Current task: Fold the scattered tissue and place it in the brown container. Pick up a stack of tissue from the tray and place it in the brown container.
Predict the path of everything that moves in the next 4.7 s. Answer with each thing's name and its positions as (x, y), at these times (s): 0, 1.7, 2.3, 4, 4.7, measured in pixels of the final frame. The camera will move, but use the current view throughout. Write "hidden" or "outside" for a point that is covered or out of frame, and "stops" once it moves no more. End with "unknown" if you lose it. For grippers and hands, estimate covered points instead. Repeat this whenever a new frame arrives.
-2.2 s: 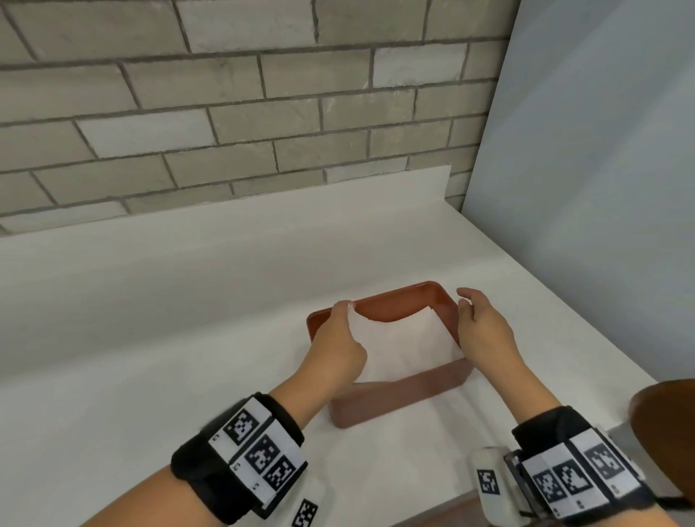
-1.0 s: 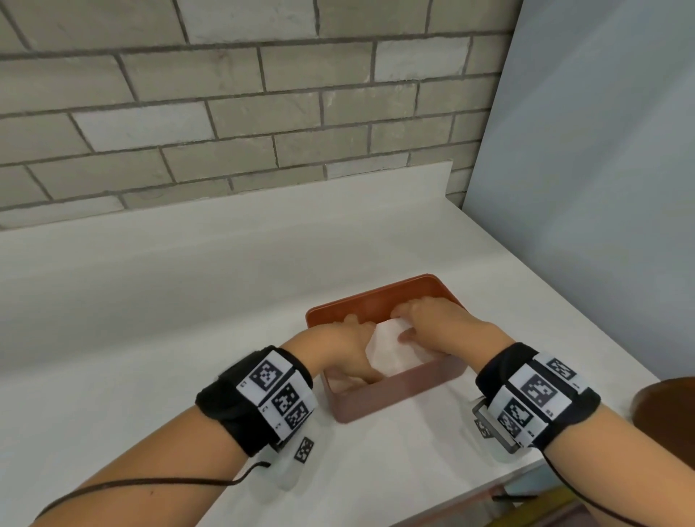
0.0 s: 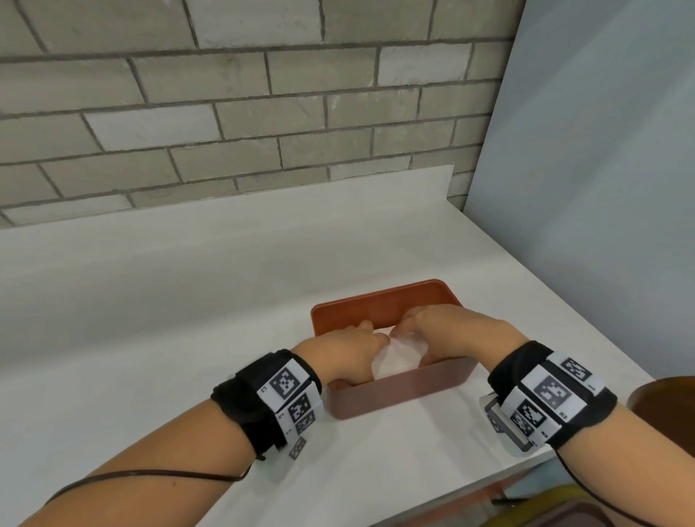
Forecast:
folded white tissue: (397, 355) (380, 366) stops
stack of white tissues: hidden outside hidden hidden (384, 282)

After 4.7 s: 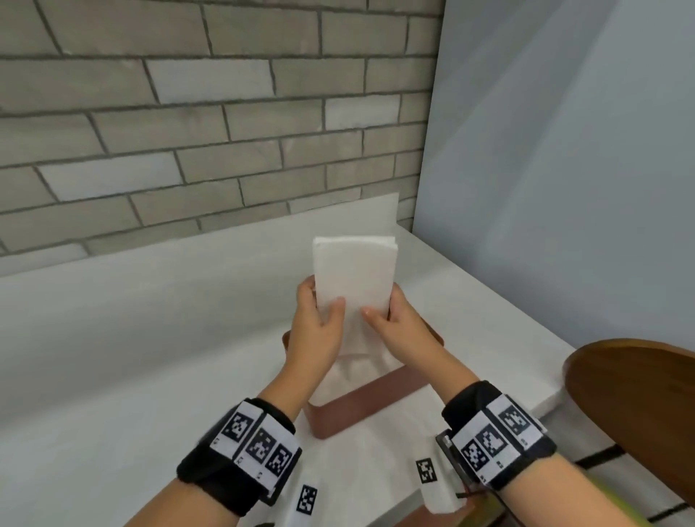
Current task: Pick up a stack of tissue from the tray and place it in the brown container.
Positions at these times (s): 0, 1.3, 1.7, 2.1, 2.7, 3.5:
stack of white tissues: (354, 296) hidden hidden hidden hidden (346, 389)

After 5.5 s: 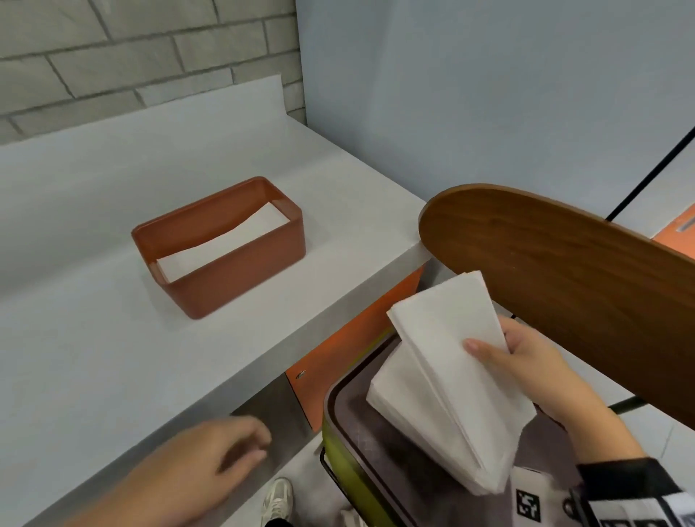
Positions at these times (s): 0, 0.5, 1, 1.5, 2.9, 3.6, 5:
stack of white tissues: hidden (268, 169) (202, 179) (198, 183) hidden hidden (220, 248)

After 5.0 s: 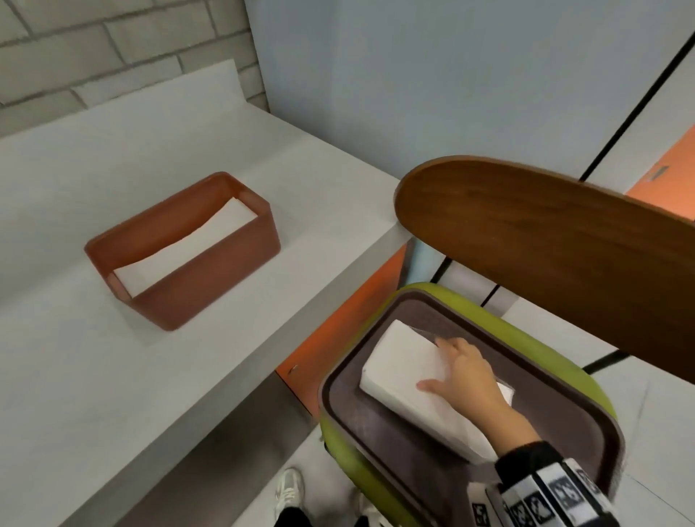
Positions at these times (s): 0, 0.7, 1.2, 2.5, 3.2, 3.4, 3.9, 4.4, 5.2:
stack of white tissues: (429, 382) hidden hidden hidden (142, 127) (145, 185) (146, 189) (128, 155) hidden

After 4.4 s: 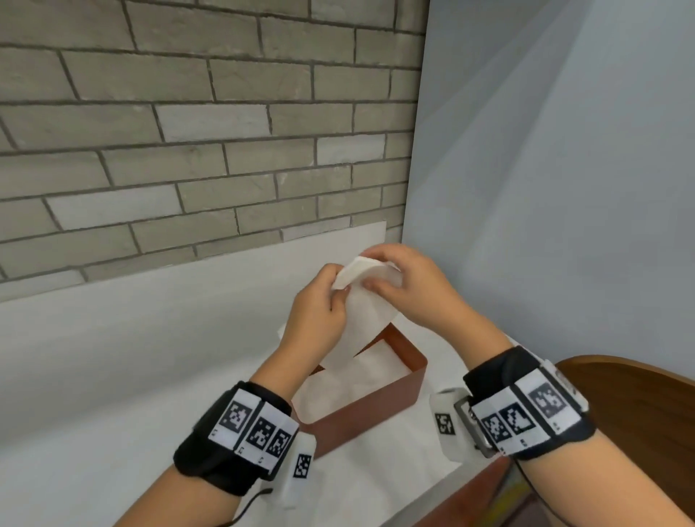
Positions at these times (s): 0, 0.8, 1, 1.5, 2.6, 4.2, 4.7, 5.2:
stack of white tissues: (356, 310) hidden hidden hidden (358, 390) stops
stack of white tissues: hidden hidden hidden hidden outside hidden hidden (365, 302)

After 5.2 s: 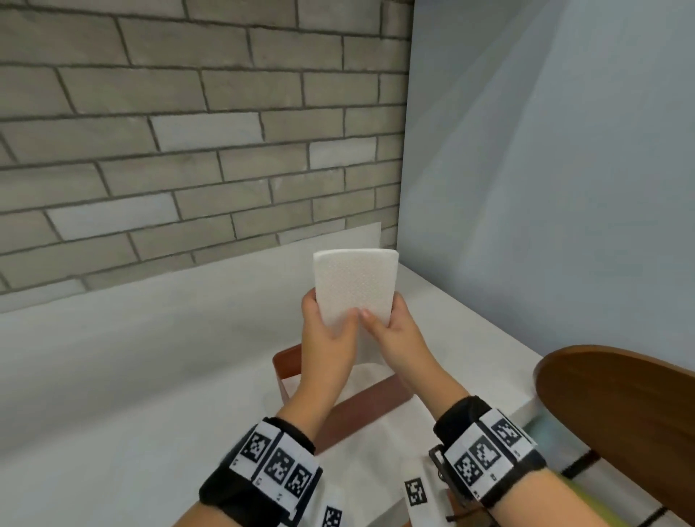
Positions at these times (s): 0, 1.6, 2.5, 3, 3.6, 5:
stack of white tissues: (356, 299) hidden hidden (339, 374) stops

